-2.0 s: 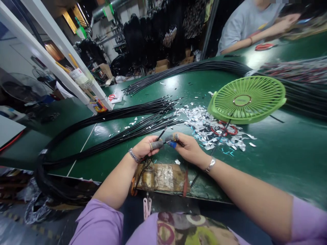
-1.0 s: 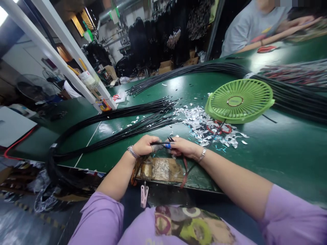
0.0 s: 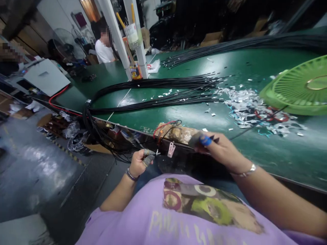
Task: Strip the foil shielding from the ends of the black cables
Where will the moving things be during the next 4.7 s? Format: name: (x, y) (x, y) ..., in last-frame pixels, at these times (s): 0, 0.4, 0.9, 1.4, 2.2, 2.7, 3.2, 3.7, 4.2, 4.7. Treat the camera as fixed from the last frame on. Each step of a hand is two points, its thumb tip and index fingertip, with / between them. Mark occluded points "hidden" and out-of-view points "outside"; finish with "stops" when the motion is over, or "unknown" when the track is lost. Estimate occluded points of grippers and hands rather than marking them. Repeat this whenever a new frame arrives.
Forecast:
black cable: (145, 157) (152, 160) (154, 158) (155, 159) (148, 132) (181, 99) (186, 108) (188, 108) (187, 108) (186, 103)
small black snips: (215, 141) (181, 158) (178, 158) (178, 158) (198, 124) (209, 105) (206, 109) (203, 109) (204, 109) (205, 108)
left hand: (155, 156)/(154, 159) (162, 159)/(162, 159) (165, 158)/(164, 159) (167, 159)/(165, 161) (158, 128)/(158, 136) (196, 97)/(187, 103) (185, 109)/(187, 108) (187, 109)/(190, 108) (188, 110)/(188, 110) (200, 101)/(192, 110)
right hand: (197, 137)/(194, 147) (172, 145)/(174, 157) (171, 142)/(171, 152) (172, 141)/(168, 151) (193, 145)/(192, 157) (199, 106)/(196, 111) (200, 108)/(195, 113) (198, 110)/(190, 111) (198, 108)/(193, 115) (198, 107)/(196, 117)

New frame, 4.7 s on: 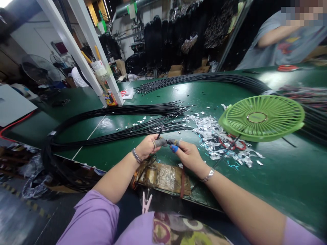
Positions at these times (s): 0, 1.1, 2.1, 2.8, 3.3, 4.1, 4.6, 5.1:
black cable: (157, 139) (161, 142) (160, 145) (161, 141) (163, 143) (162, 142) stops
small black snips: (176, 144) (183, 139) (181, 142) (186, 140) (180, 145) (184, 141) (184, 143) (185, 147)
left hand: (169, 139)/(164, 145) (171, 145)/(168, 149) (172, 149)/(167, 151) (173, 144)/(166, 148) (173, 149)/(166, 150) (173, 148)/(167, 150) (174, 147)/(167, 150) (171, 143)/(166, 147)
right hand: (169, 144)/(170, 152) (172, 141)/(174, 145) (172, 143)/(173, 147) (171, 143)/(170, 137) (173, 148)/(169, 144) (170, 145)/(171, 140) (172, 144)/(172, 141) (175, 147)/(172, 148)

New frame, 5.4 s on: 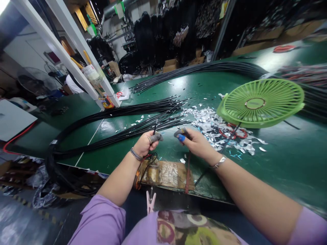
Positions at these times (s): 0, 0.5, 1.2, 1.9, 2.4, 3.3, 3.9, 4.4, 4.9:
black cable: (153, 135) (161, 140) (160, 139) (159, 139) (159, 138) (156, 136) stops
small black snips: (184, 134) (181, 140) (184, 138) (182, 138) (182, 137) (180, 136) (176, 140) stops
left hand: (162, 133)/(160, 138) (171, 143)/(166, 143) (170, 141)/(166, 145) (170, 143)/(164, 144) (169, 142)/(163, 144) (168, 135)/(163, 140) stops
right hand: (176, 137)/(175, 138) (170, 140)/(168, 139) (170, 139)/(172, 143) (171, 139)/(171, 144) (170, 140)/(170, 144) (173, 135)/(172, 138) (173, 142)/(174, 146) (172, 141)/(173, 146) (172, 141)/(171, 144)

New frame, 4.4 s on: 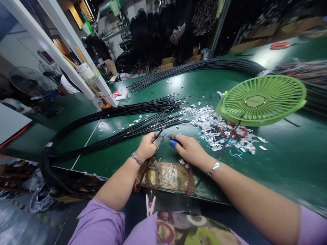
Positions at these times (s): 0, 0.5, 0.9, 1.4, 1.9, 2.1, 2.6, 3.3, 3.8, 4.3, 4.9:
black cable: (155, 139) (155, 138) (155, 138) (155, 138) (149, 133) (153, 135) (155, 137) stops
left hand: (168, 138)/(160, 141) (167, 138)/(160, 141) (167, 138)/(160, 141) (168, 137)/(160, 141) (161, 131)/(157, 137) (164, 134)/(158, 137) stops
right hand: (171, 142)/(172, 146) (171, 142)/(170, 145) (171, 142)/(170, 145) (171, 142)/(171, 147) (171, 141)/(173, 148) (171, 142)/(171, 145) (171, 142)/(170, 144) (172, 143)/(170, 143) (172, 143)/(170, 143) (171, 143)/(170, 146) (169, 135)/(175, 141)

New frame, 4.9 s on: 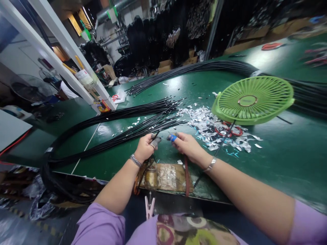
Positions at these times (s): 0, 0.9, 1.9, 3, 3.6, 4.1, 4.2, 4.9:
small black snips: (174, 137) (174, 140) (174, 141) (170, 144) (171, 139) (174, 140) (177, 142) (175, 143)
left hand: (163, 138)/(158, 141) (165, 141)/(160, 143) (165, 143)/(159, 145) (161, 145)/(160, 147) (165, 144)/(158, 149) (169, 143)/(160, 146) (170, 144)/(161, 147) (169, 148)/(161, 149)
right hand: (166, 136)/(173, 143) (166, 144)/(171, 143) (167, 142)/(171, 146) (172, 146)/(169, 145) (169, 143)/(168, 144) (172, 144)/(177, 144) (173, 143)/(178, 145) (168, 147)/(173, 148)

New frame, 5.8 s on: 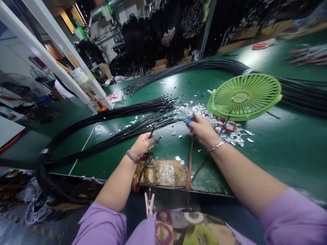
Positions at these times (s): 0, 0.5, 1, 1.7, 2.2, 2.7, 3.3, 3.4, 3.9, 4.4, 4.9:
black cable: (150, 137) (154, 138) (155, 140) stops
small black snips: (194, 119) (175, 132) (175, 131) (172, 134) stops
left hand: (161, 136)/(159, 142) (166, 141)/(159, 143) (167, 144)/(162, 147) (166, 143)/(161, 147) stops
right hand: (182, 120)/(188, 120) (166, 135)/(170, 139) (165, 133)/(170, 139) (164, 138)/(168, 141) (166, 140)/(168, 140) (168, 141)/(168, 141) (166, 140)/(168, 141) (166, 139)/(168, 141) (166, 141)/(168, 142) (165, 143)/(168, 143) (163, 139)/(168, 142)

